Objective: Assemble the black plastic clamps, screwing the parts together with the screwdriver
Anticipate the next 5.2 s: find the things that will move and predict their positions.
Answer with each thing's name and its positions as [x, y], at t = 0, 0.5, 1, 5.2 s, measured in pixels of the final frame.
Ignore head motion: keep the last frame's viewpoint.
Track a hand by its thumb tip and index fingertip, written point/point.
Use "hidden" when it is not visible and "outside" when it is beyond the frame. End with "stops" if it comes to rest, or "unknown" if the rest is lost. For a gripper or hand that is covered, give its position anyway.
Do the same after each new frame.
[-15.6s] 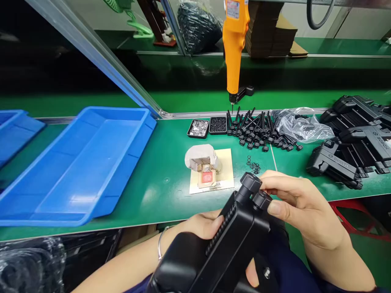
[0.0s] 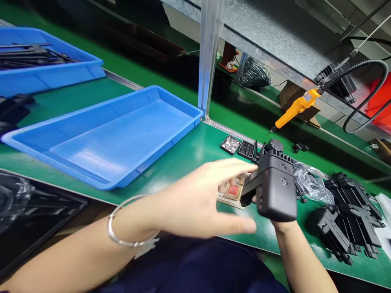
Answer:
black plastic clamp: hidden [251, 184] [245, 192] [252, 175]
left hand: [252, 227]/[260, 170] [233, 201]/[243, 161] [238, 194]/[252, 174] [249, 190]/[251, 146]

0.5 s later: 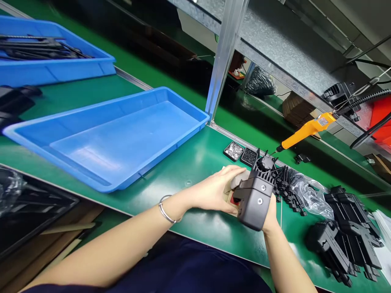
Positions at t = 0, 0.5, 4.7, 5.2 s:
black plastic clamp: [257, 195] [251, 203] [258, 186] [255, 189]
left hand: [237, 212]/[249, 171] [243, 204]/[258, 185] [254, 202]/[258, 156] [253, 201]/[255, 157]

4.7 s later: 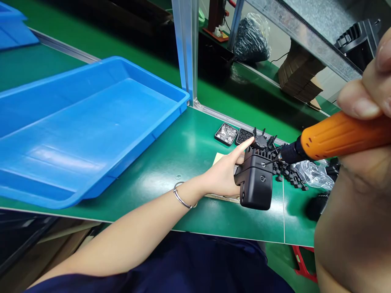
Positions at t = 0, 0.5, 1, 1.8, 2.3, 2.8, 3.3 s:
black plastic clamp: [257, 173] [254, 177] [261, 180] [255, 169] [248, 173] [245, 175] [243, 172]
orange electric screwdriver: hidden hidden [370, 110] [301, 89] stops
left hand: [254, 191]/[254, 137] [253, 191]/[250, 139] [254, 190]/[273, 167] [242, 189]/[257, 168] [246, 186]/[254, 172] [245, 184]/[252, 174] [245, 184]/[252, 174]

